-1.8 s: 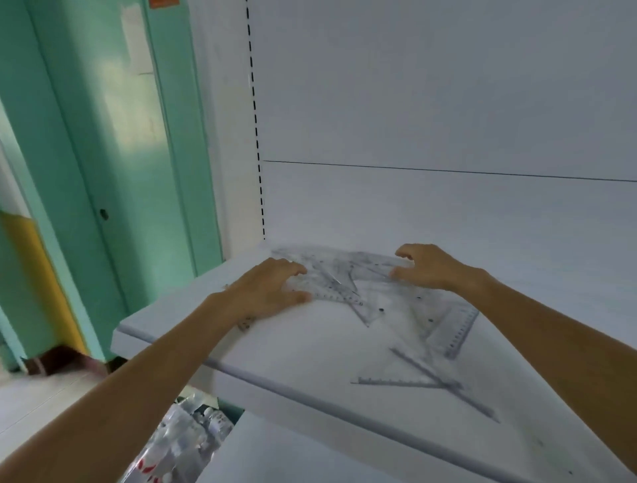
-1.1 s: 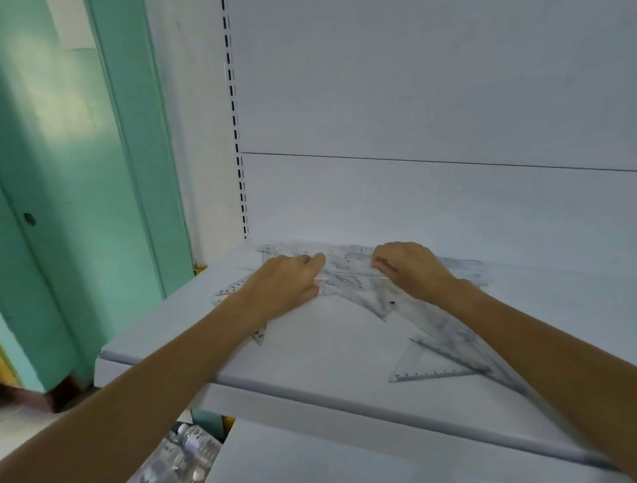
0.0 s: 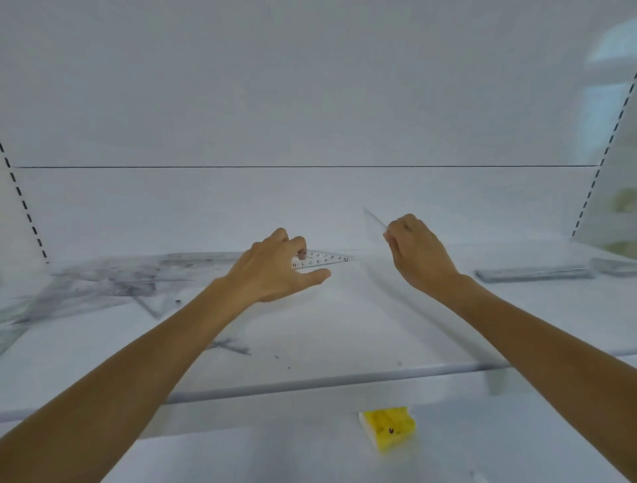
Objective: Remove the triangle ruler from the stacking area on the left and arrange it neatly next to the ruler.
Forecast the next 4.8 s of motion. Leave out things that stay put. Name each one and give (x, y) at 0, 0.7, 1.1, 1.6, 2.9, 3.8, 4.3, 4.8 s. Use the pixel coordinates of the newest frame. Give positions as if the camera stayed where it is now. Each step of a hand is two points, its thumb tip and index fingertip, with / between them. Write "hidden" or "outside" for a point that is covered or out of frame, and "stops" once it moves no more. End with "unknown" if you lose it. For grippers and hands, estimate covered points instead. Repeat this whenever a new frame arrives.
clear triangle ruler with bold black numbers: (317, 259) (398, 294) (373, 297) (368, 301) outside (628, 267) outside outside
clear triangle ruler with faint markings: (378, 223) (423, 279) (402, 288) (399, 290) (417, 286) stops
left hand: (326, 271)/(304, 260) (411, 306)/(394, 279) (393, 309)/(368, 287) (380, 311)/(362, 290) outside/(631, 240) outside/(614, 253) (621, 247)/(606, 240) (375, 307)/(367, 294)
right hand: (390, 233)/(393, 238) (439, 268)/(426, 248) (418, 289)/(403, 271) (417, 288)/(410, 286) outside outside outside (412, 241)/(390, 223)

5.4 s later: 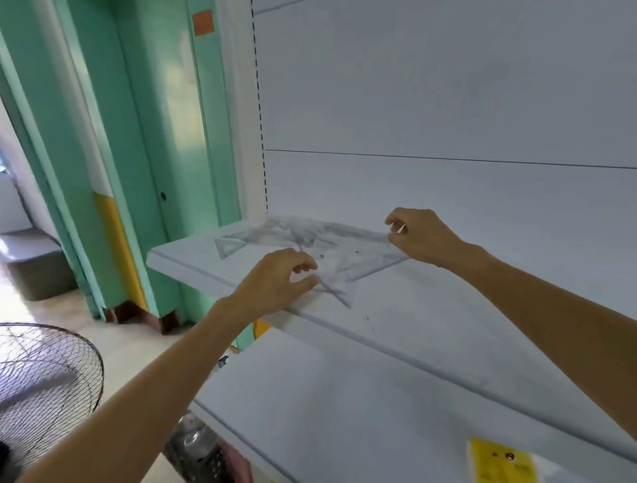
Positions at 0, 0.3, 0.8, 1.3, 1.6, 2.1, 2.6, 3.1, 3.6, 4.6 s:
clear straight ruler with dark scale: (376, 266) (376, 266) (376, 266) (366, 252) (360, 246) (367, 238) (524, 276) outside outside outside
clear straight ruler with faint scale: hidden hidden hidden (365, 228) (370, 215) (437, 207) outside outside outside outside
left hand: (316, 277)/(316, 268) (367, 270)/(360, 259) (335, 244)/(341, 244) (354, 256)/(359, 247) (343, 244)/(353, 246) (359, 246)/(361, 235) (497, 281)/(501, 256) outside outside outside
right hand: (389, 232)/(386, 223) (391, 234)/(387, 229) (376, 239)/(379, 242) (382, 234)/(386, 224) (388, 230)/(392, 215) (463, 227)/(466, 219) outside outside outside outside

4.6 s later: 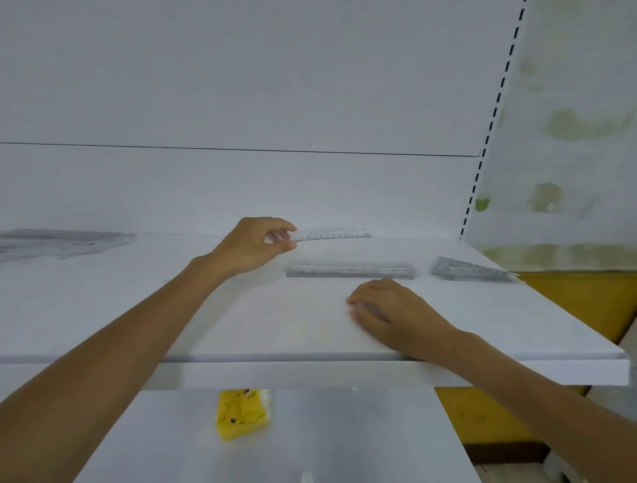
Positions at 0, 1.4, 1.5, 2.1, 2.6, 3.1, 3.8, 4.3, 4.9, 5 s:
clear straight ruler with dark scale: (320, 235) (344, 267) stops
clear straight ruler with pale markings: hidden hidden hidden hidden hidden (67, 249) (55, 244) outside (24, 254) (43, 259)
clear straight ruler with black numbers: hidden hidden hidden hidden (44, 234) (44, 234) (29, 221) (1, 196) (82, 222) (111, 223)
left hand: (294, 243)/(297, 232) (289, 240)/(293, 232) (232, 241)/(238, 233) outside outside (15, 243)/(23, 237) (4, 247)/(16, 239) outside outside outside/(5, 256)
right hand: (349, 308)/(345, 301) (335, 237)/(331, 223) (298, 203)/(294, 190) outside (52, 226)/(71, 216) (73, 229)/(83, 233) (61, 223)/(64, 223) (35, 197)/(45, 215) (110, 239)/(130, 222) (139, 243)/(156, 227)

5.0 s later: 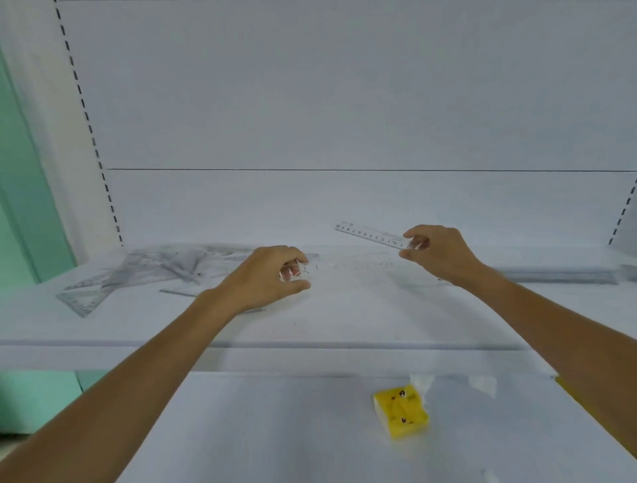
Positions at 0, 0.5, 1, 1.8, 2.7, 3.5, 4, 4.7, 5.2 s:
clear straight ruler with pale markings: (340, 265) (506, 275) (529, 298) (524, 283) (576, 259) (554, 274) stops
clear straight ruler with black numbers: (374, 235) (531, 241) (534, 269) (539, 270) (612, 271) hidden hidden hidden hidden
left hand: (310, 283)/(309, 262) (488, 291)/(481, 270) (500, 307)/(502, 293) (500, 295)/(494, 280) (542, 266)/(532, 255) (514, 269)/(503, 258) (293, 300)/(293, 290) (92, 320)/(104, 311) (185, 265)/(168, 254)
right hand: (399, 252)/(402, 238) (558, 261)/(553, 241) (559, 273)/(545, 261) (564, 276)/(549, 265) (618, 308)/(590, 296) (584, 279)/(565, 270) (344, 251)/(330, 229) (219, 268)/(218, 261) (192, 257)/(187, 240)

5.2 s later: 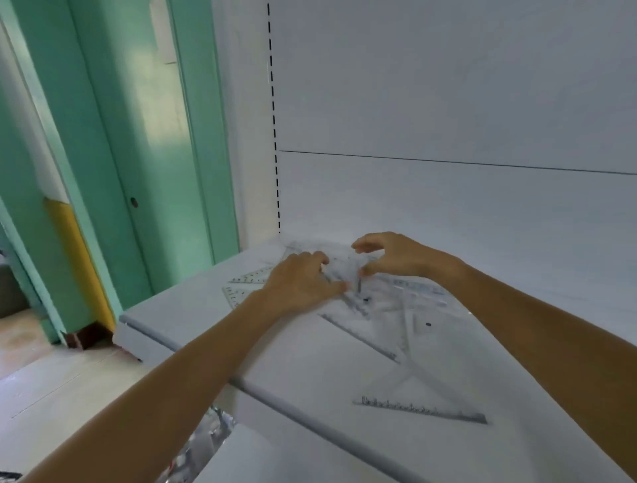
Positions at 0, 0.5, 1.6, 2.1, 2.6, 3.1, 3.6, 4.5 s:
clear plastic set square: hidden hidden (305, 249) (281, 246) (301, 330) (528, 433) outside hidden
clear set square with small dot: hidden hidden (348, 272) (363, 241) (388, 270) (573, 375) outside hidden
left hand: (349, 282)/(328, 260) (318, 283)/(327, 255) (299, 263)/(298, 222) (271, 242)/(284, 238) (306, 298)/(295, 236) (514, 369)/(493, 290) outside unknown
right hand: (356, 271)/(350, 245) (348, 263)/(348, 261) (372, 269)/(370, 273) (393, 247)/(382, 220) (433, 287)/(418, 287) (582, 407)/(598, 363) outside unknown

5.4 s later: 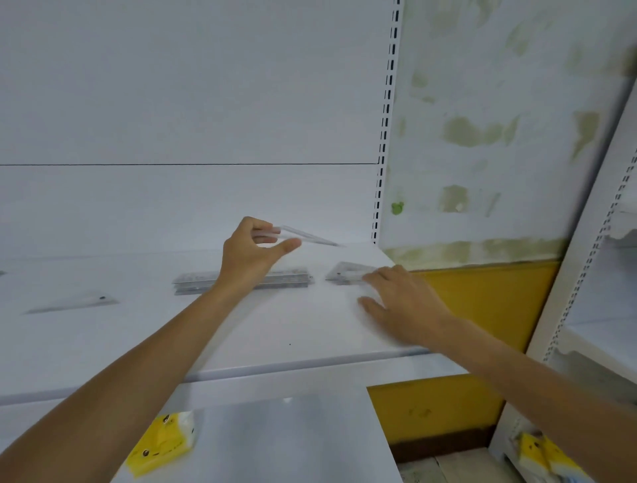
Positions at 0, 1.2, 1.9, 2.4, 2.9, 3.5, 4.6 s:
clear plastic set square: (299, 236) (366, 270) (342, 280) hidden hidden hidden hidden
left hand: (299, 239)/(274, 226) (362, 266)/(338, 258) (252, 251)/(249, 236) outside outside outside outside
right hand: (360, 293)/(363, 278) (360, 303)/(353, 294) (294, 244)/(296, 233) outside outside outside outside

